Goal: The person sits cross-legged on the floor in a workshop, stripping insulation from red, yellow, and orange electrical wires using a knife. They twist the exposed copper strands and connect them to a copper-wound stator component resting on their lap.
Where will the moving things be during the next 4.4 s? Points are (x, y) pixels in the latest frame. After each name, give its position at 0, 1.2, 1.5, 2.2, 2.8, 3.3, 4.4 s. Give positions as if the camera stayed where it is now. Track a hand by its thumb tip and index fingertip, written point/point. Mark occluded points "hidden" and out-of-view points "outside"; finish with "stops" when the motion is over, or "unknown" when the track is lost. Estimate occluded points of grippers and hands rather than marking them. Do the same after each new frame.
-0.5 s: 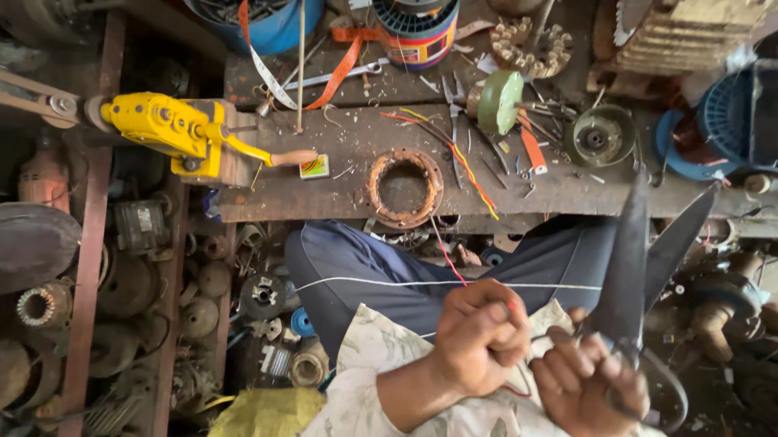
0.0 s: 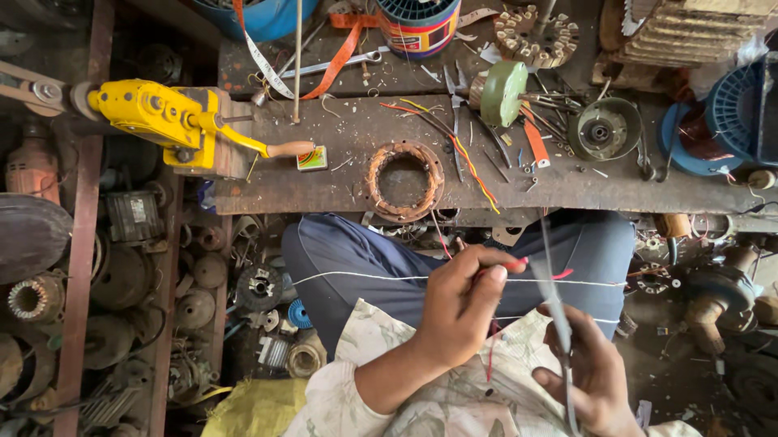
large metal scissors: (560, 325) (541, 321) (540, 324) (544, 333) (543, 325) (540, 331) (550, 334)
red wire: (518, 263) (521, 288) (520, 295) (520, 307) (528, 302) (520, 295) (537, 298)
left hand: (501, 275)/(514, 269) (507, 308)/(513, 284) (505, 310)/(504, 292) (508, 301)/(509, 302) (505, 321)/(512, 302) (499, 314)/(513, 297) (513, 319)/(527, 307)
right hand: (535, 372)/(549, 309) (524, 347)/(550, 296) (522, 346)/(546, 295) (524, 355)/(551, 300) (524, 349)/(553, 291) (534, 366)/(545, 304) (541, 362)/(557, 304)

